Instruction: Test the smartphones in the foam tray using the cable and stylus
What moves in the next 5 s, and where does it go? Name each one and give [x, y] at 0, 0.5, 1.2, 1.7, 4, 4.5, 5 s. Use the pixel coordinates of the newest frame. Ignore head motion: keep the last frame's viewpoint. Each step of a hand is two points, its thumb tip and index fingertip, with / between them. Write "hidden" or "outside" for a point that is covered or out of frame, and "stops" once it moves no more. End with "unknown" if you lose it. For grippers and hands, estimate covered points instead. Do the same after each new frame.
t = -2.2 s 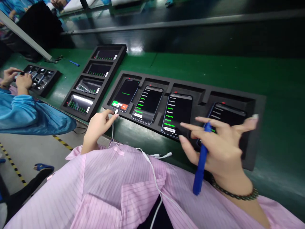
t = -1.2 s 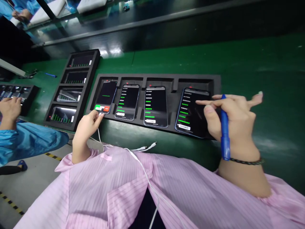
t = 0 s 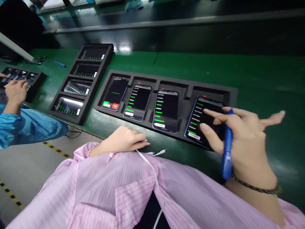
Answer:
blue stylus pen: [228, 145] [189, 144] [194, 143] [197, 144] [199, 144] [196, 143] [175, 120]
white earphone cable: [150, 164] [145, 156] [145, 158] [143, 157] [134, 156] [136, 156] [132, 154]
white charging cable: [124, 139] [144, 147] [144, 147] [144, 147] hidden hidden hidden
left hand: [148, 144]/[137, 143] [124, 97]/[123, 91] [114, 94]/[109, 81] [102, 102]/[103, 92] [119, 100]/[132, 87] [119, 110]/[131, 101] [104, 92]/[107, 83]
right hand: [201, 127]/[204, 118] [165, 125]/[168, 122] [168, 126]/[178, 128] [173, 125]/[183, 129] [178, 124]/[181, 126] [177, 122]/[181, 126] [163, 112]/[161, 108]

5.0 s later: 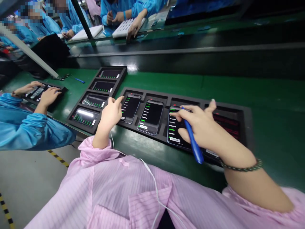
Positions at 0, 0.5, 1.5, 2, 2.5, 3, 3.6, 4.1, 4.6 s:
blue stylus pen: [192, 135] [186, 132] [275, 158] [289, 121] outside [145, 95] [138, 99] [138, 99] [145, 126]
white earphone cable: [148, 169] [143, 164] [149, 169] [144, 170] [139, 171] [130, 173] [129, 168] [129, 166] [126, 169]
left hand: [120, 105]/[123, 97] [125, 105]/[126, 102] [138, 115]/[138, 104] unknown
right hand: [179, 127]/[176, 123] [185, 127]/[185, 126] [238, 141]/[273, 146] unknown

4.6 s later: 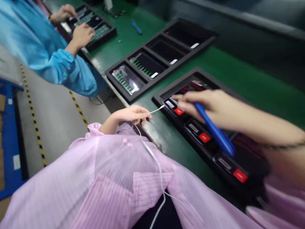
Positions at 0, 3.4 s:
white earphone cable: [149, 150] [133, 132]
left hand: [154, 116]/[149, 121] [129, 115]/[130, 121]

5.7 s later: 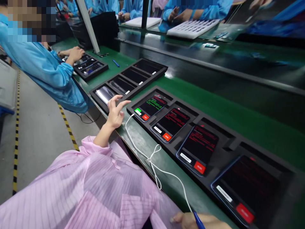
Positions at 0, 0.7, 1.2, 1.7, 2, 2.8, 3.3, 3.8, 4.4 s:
blue stylus pen: hidden hidden hidden hidden [222, 225] outside [231, 188] [162, 134] [166, 120]
left hand: [123, 114]/[130, 102] [135, 104]/[142, 103] [131, 105]/[141, 102] [126, 101]/[135, 101] [126, 102]/[135, 102] [131, 108]/[141, 106] [138, 114]/[142, 103] [138, 126]/[139, 106] [138, 124]/[140, 106]

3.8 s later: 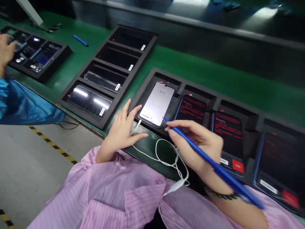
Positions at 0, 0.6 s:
blue stylus pen: [212, 163] [199, 129]
right hand: [168, 129]/[164, 128] [170, 122]/[169, 129]

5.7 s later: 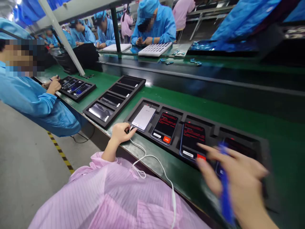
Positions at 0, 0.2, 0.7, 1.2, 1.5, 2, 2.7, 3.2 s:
blue stylus pen: [225, 183] [146, 138] [153, 137] [149, 136] [163, 125] [181, 117] [174, 118] [173, 119]
white earphone cable: [150, 157] [150, 158] [148, 157] [148, 157] [151, 167] [162, 187] stops
left hand: [136, 128]/[129, 132] [135, 128]/[129, 132] [135, 127]/[129, 131] [133, 126]/[128, 133] [147, 142]/[141, 150] [150, 138]/[149, 147] [152, 142]/[147, 145] [153, 136]/[152, 147]
right hand: [199, 156]/[202, 156] [136, 142]/[136, 128] [145, 131]/[145, 127] [144, 127]/[142, 126] [155, 118]/[159, 118] [168, 113]/[177, 115] [169, 115]/[171, 115] [168, 116]/[169, 116]

